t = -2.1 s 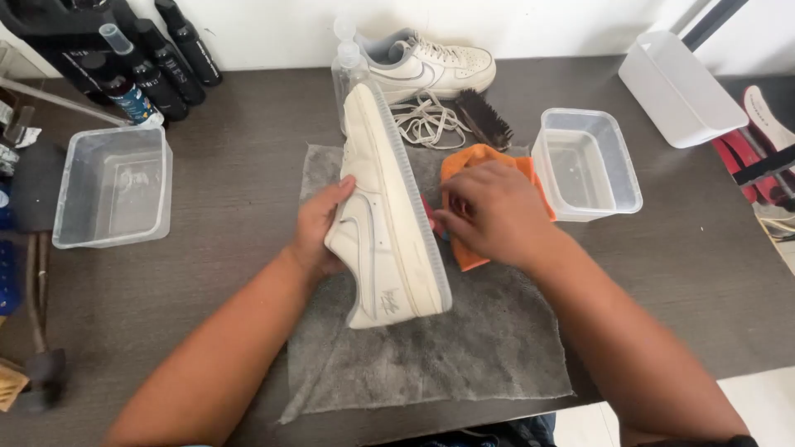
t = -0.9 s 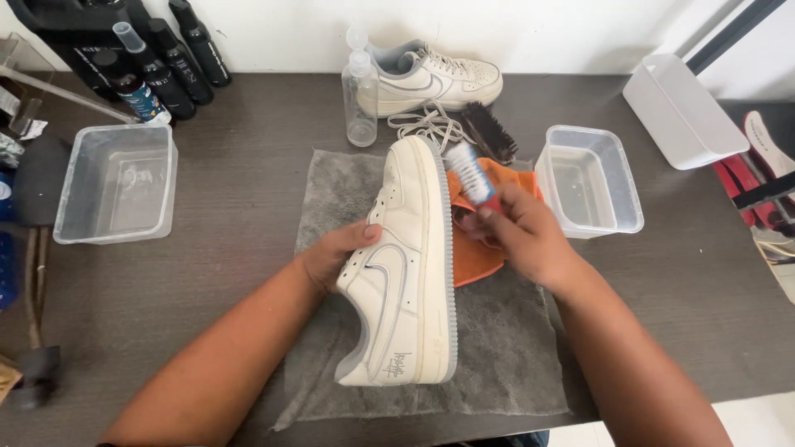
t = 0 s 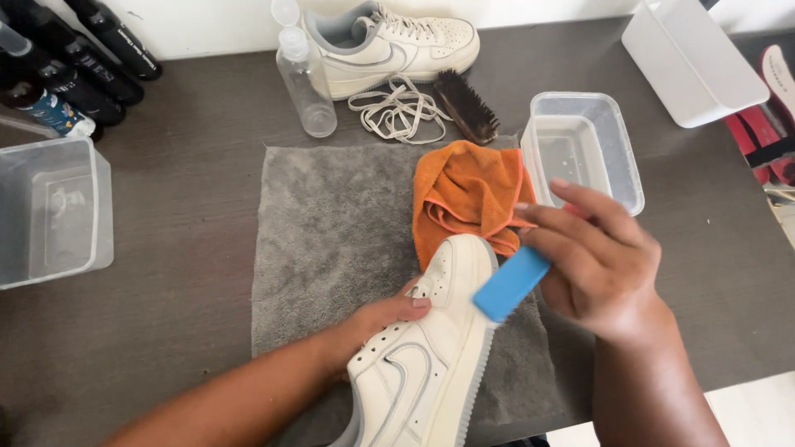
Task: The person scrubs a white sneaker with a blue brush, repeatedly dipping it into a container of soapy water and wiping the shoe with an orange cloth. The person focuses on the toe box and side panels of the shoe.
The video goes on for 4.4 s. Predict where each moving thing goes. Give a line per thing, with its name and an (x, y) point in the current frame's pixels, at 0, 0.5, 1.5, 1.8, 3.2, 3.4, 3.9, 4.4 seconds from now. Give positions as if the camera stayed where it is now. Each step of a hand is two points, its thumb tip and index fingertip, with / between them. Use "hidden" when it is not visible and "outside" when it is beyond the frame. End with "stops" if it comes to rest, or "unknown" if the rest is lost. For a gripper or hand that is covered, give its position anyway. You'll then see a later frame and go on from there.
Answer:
white sneaker without laces: (425, 354) (420, 353) (424, 356) (411, 339) (368, 317) (362, 312) (362, 318) (353, 327)
blue and red scrub brush: (528, 267) (485, 319) (498, 314) (498, 310) (443, 231) (397, 330) (447, 225) (426, 285)
left hand: (427, 308)/(451, 281) (427, 310)/(459, 281) (431, 322)/(458, 291) (423, 297)/(446, 267) (385, 258)/(406, 238) (377, 256)/(406, 232) (380, 260)/(402, 243) (379, 274)/(411, 235)
right hand: (538, 242)/(528, 237) (481, 405)/(468, 298) (484, 381)/(492, 299) (485, 389)/(485, 294) (410, 279)/(436, 217) (383, 391)/(394, 311) (410, 269)/(445, 212) (405, 354)/(417, 265)

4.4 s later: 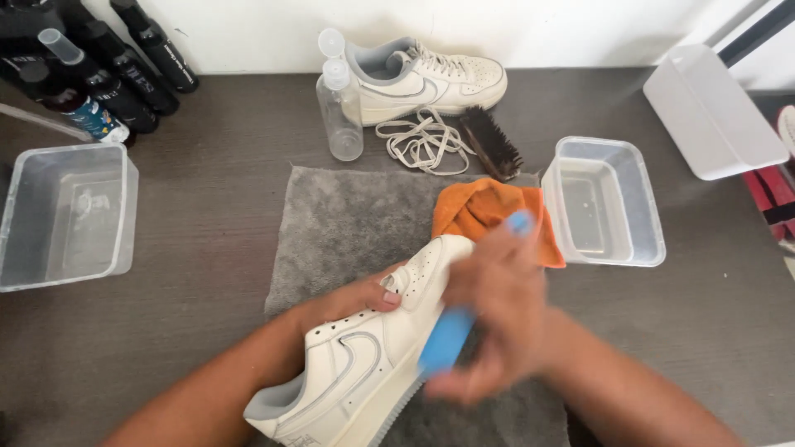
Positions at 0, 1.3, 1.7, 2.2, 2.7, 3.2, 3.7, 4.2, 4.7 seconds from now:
white sneaker without laces: (366, 354) (367, 354) (367, 356) (358, 360) (364, 351) (370, 356) (372, 351) (369, 345) (377, 332)
blue and red scrub brush: (455, 325) (509, 248) (496, 275) (430, 390) (463, 318) (498, 277) (554, 258) (643, 235) (681, 204)
left hand: (398, 303)/(429, 264) (392, 303)/(427, 277) (389, 315)/(431, 285) (387, 314)/(427, 282) (386, 308)/(426, 279) (398, 308)/(435, 275) (391, 294)/(430, 268) (385, 295)/(419, 289) (381, 304)/(409, 282)
right hand: (431, 395)/(447, 303) (462, 282)/(499, 234) (457, 313)/(490, 265) (415, 446)/(427, 366) (431, 375)/(460, 290) (453, 320)/(491, 261) (586, 253)/(549, 211) (658, 239)/(656, 220) (694, 225)/(709, 200)

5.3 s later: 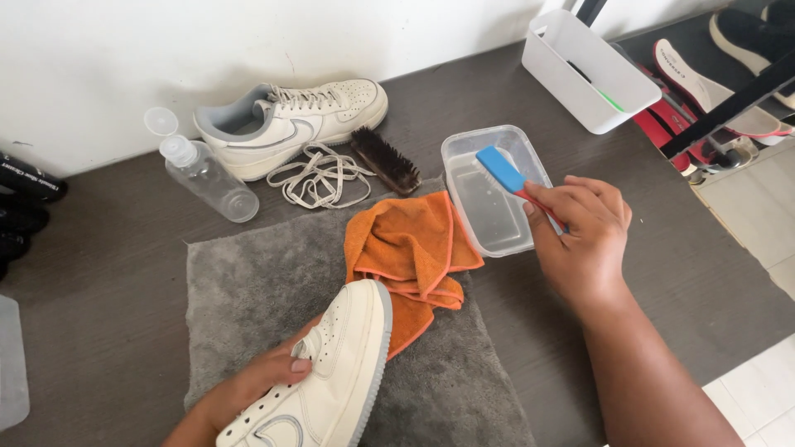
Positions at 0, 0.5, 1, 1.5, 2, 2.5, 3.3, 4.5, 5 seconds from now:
blue and red scrub brush: (518, 186) (504, 192) (502, 194) (503, 198) stops
left hand: (312, 379)/(331, 317) outside/(350, 390) unknown
right hand: (529, 203)/(528, 189) (524, 209)/(514, 192) (524, 209)/(511, 195) (527, 210)/(509, 200) stops

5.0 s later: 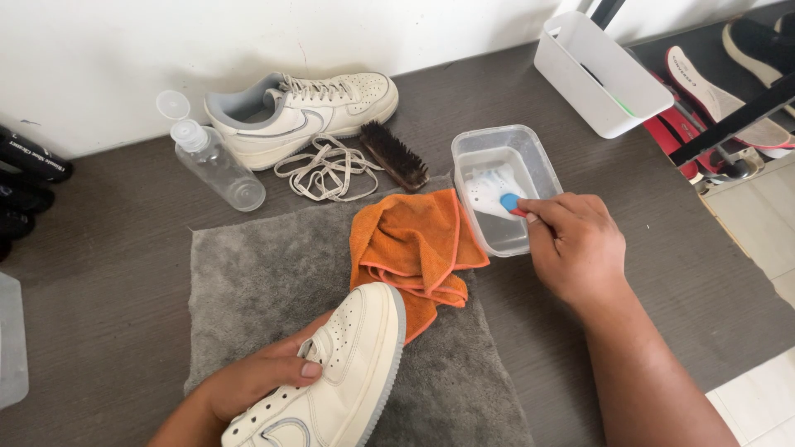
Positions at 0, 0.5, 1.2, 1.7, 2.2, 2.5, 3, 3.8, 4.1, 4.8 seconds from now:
blue and red scrub brush: (514, 206) (515, 205) (514, 206) (514, 206) (515, 207) (514, 207) (515, 207) (519, 199) (525, 190) (539, 170)
right hand: (541, 212)/(520, 208) (542, 212)/(521, 209) (542, 214)/(521, 208) (542, 213)/(521, 208) (542, 213)/(521, 209) (542, 214)/(521, 209) (542, 213)/(521, 209) (527, 215)/(533, 191) (537, 207)/(541, 188) (560, 201)/(554, 180)

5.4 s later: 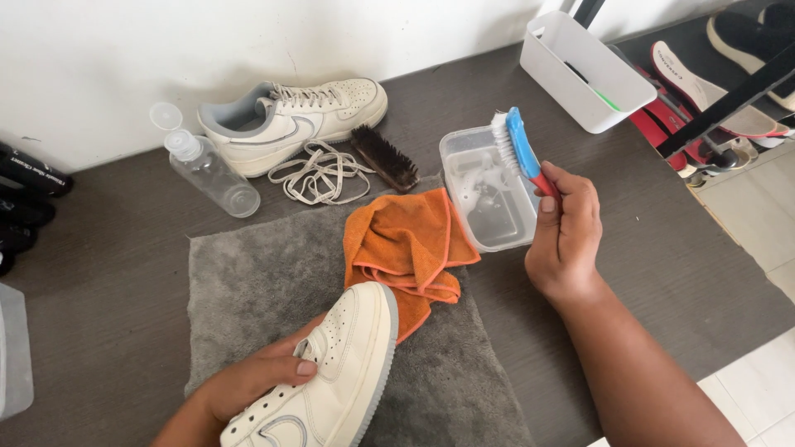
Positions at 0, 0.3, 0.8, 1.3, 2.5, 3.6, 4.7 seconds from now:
white sneaker without laces: (328, 376) (329, 377) (324, 377) (328, 368) (343, 383) (331, 368) (332, 366)
left hand: (310, 371)/(338, 319) (314, 368)/(340, 316) (309, 363)/(339, 327) (304, 333)/(382, 366) (327, 327)/(358, 338) (310, 335)/(369, 338) (313, 332)/(367, 335)
right hand: (550, 199)/(551, 170) (550, 200)/(552, 170) (549, 201)/(552, 171) (553, 199)/(557, 166) (553, 198)/(559, 164) (563, 195)/(558, 164) (557, 197)/(566, 160)

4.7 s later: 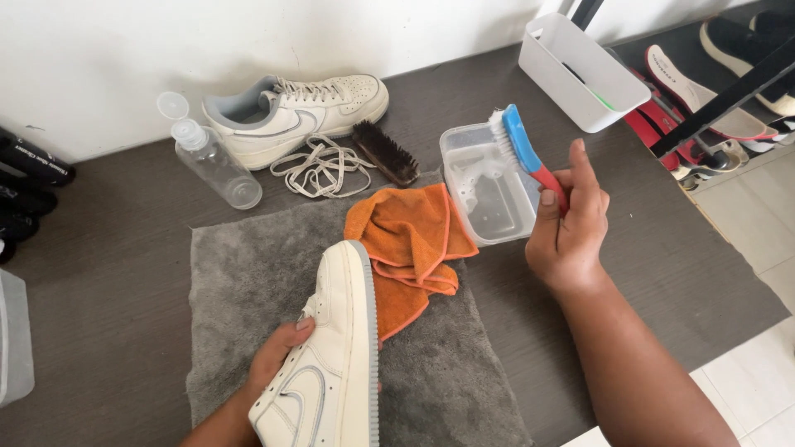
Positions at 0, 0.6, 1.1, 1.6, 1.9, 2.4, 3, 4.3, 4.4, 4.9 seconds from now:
left hand: (310, 323)/(363, 328) (311, 324)/(355, 331) (310, 326)/(334, 338) (311, 325)/(351, 334) (314, 326)/(348, 335) (316, 325)/(349, 333) (316, 324)/(344, 334) (316, 324)/(347, 335) (316, 324)/(342, 336) (316, 324)/(349, 334)
right hand: (551, 192)/(560, 157) (551, 191)/(557, 158) (551, 190)/(554, 158) (552, 191)/(560, 157) (552, 193)/(567, 154) (558, 191)/(561, 159) (555, 190)/(596, 152) (556, 190)/(554, 165) (545, 190)/(543, 166) (562, 191)/(559, 165)

